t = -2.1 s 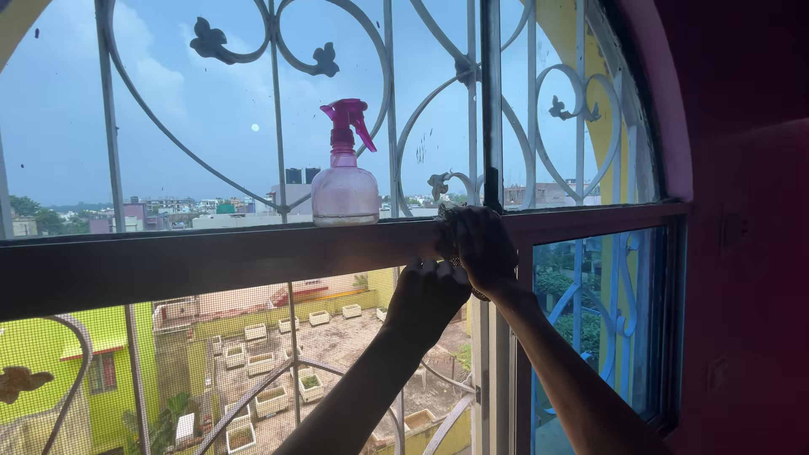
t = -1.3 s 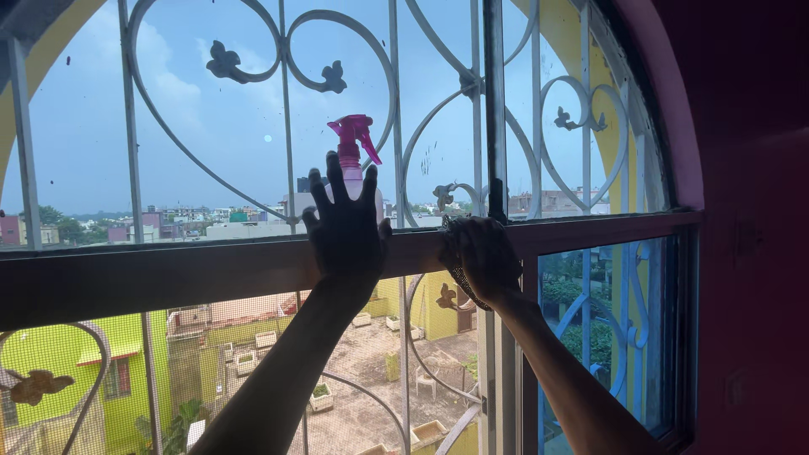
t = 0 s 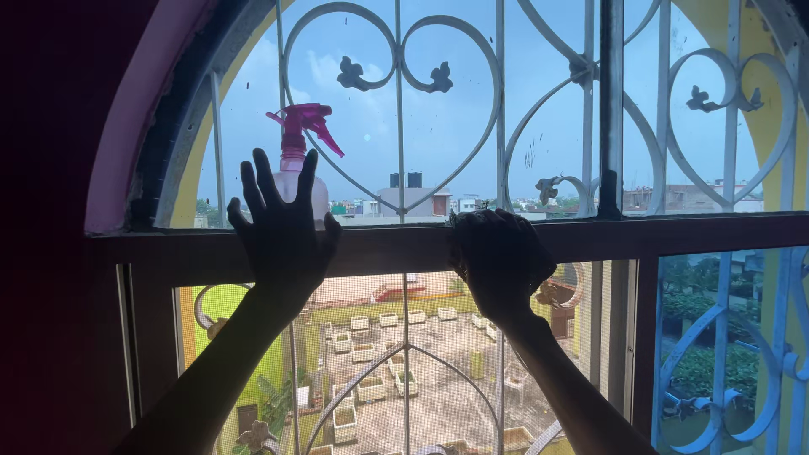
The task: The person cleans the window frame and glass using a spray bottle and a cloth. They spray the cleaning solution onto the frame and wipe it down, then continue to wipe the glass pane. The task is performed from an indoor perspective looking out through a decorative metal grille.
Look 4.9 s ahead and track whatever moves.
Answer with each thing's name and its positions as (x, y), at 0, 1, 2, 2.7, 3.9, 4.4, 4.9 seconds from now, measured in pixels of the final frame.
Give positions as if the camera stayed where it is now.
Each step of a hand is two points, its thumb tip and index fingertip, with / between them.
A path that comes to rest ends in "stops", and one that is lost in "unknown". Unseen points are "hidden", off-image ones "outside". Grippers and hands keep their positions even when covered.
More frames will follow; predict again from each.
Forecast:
dark cleaning cloth: (487, 246) (432, 238) (518, 237) (444, 247) (511, 246) (536, 244) (537, 242)
left hand: (328, 215)/(304, 149) (376, 248)/(388, 204) (386, 264)/(383, 208) (388, 267)/(384, 209) (373, 258)/(383, 222) (380, 263)/(384, 209) (396, 308)/(412, 263)
right hand: (453, 245)/(464, 243) (404, 251)/(410, 219) (493, 245)/(494, 218) (408, 248)/(417, 236) (487, 241)/(494, 232) (506, 247)/(516, 228) (511, 244)/(519, 230)

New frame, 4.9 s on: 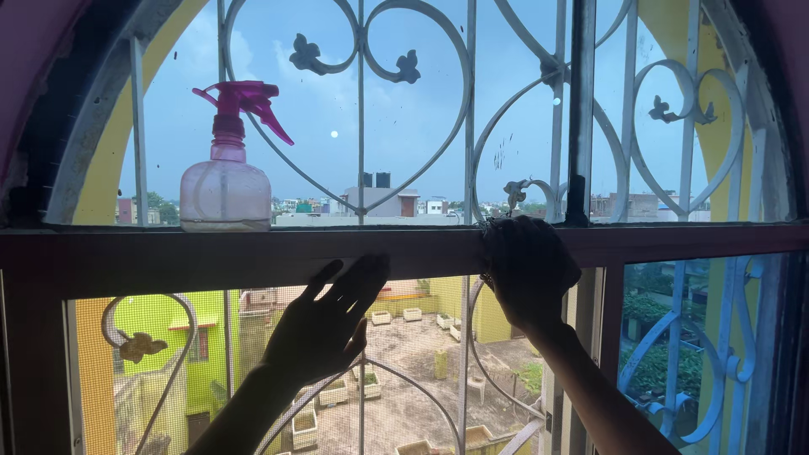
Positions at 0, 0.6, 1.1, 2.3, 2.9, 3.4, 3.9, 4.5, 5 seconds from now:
dark cleaning cloth: (513, 250) (504, 252) (520, 254) (589, 245) (580, 272) (577, 328) (577, 376) (583, 316) (597, 276)
left hand: (364, 321)/(383, 272) (418, 234)/(416, 171) (409, 230)/(386, 201) (434, 217)/(415, 177) (420, 225)/(393, 204) (429, 219)/(400, 210) (431, 214)/(404, 210) (431, 218)/(407, 223) (436, 218)/(409, 226)
right hand: (486, 252)/(496, 237) (483, 255)/(492, 243) (504, 250)/(511, 226) (582, 235)/(581, 229) (579, 270)/(592, 238) (574, 336)/(596, 306) (574, 384)/(599, 356) (577, 319)/(605, 292) (597, 280)/(627, 258)

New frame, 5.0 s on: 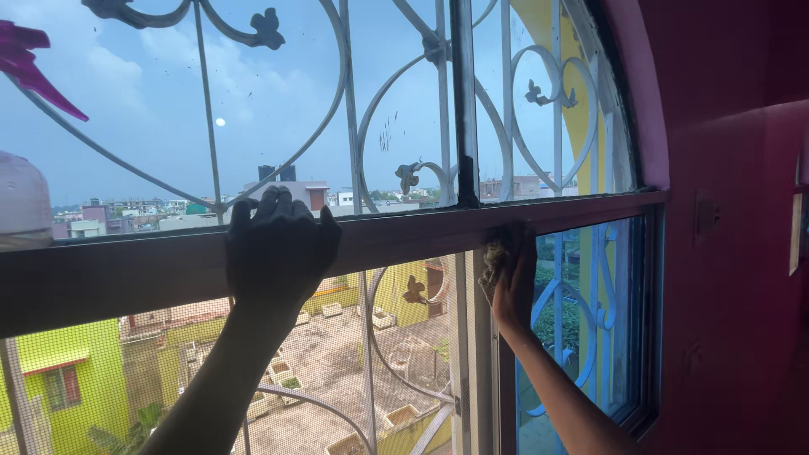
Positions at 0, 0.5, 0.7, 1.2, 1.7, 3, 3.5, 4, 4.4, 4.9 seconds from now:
dark cleaning cloth: (501, 255) (492, 224) (499, 222) (465, 229) (420, 243) (425, 240) (425, 238) (392, 237) (302, 255) (313, 254)
left hand: (327, 210)/(297, 222) (325, 213)/(301, 236) (325, 214)/(301, 233) (325, 212)/(304, 237) (326, 217)/(307, 239) (225, 244)/(212, 202) (232, 229)/(206, 209) (210, 231)/(192, 227) (191, 236)/(178, 212) (200, 252)/(186, 203)
right hand: (501, 260)/(525, 236) (493, 224)/(506, 196) (498, 225)/(507, 198) (467, 219)/(475, 199) (409, 230)/(418, 214) (421, 230)/(433, 209) (422, 225)/(434, 201) (383, 225)/(398, 197) (283, 245)/(291, 197) (287, 261)/(289, 219)

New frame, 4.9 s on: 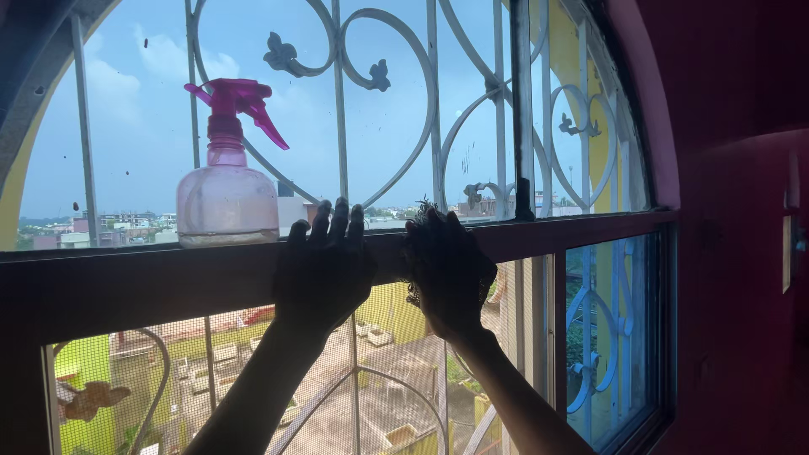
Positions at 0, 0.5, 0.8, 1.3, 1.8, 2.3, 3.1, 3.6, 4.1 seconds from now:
dark cleaning cloth: (432, 250) (474, 250) (492, 250) (509, 249) (522, 246) (532, 243) (547, 239) (556, 238) (553, 284)
left hand: (364, 245)/(352, 207) (443, 250)/(440, 200) (457, 261)/(459, 202) (469, 250)/(463, 200) (482, 243)/(465, 198) (491, 238)/(468, 201) (497, 226)/(467, 202) (507, 226)/(471, 209) (509, 225)/(471, 213)
right hand: (411, 256)/(413, 222) (464, 254)/(461, 224) (484, 250)/(485, 221) (497, 247)/(502, 221) (512, 240)/(515, 219) (526, 237)/(529, 216) (537, 238)/(547, 213) (547, 246)/(558, 221) (550, 290)/(561, 264)

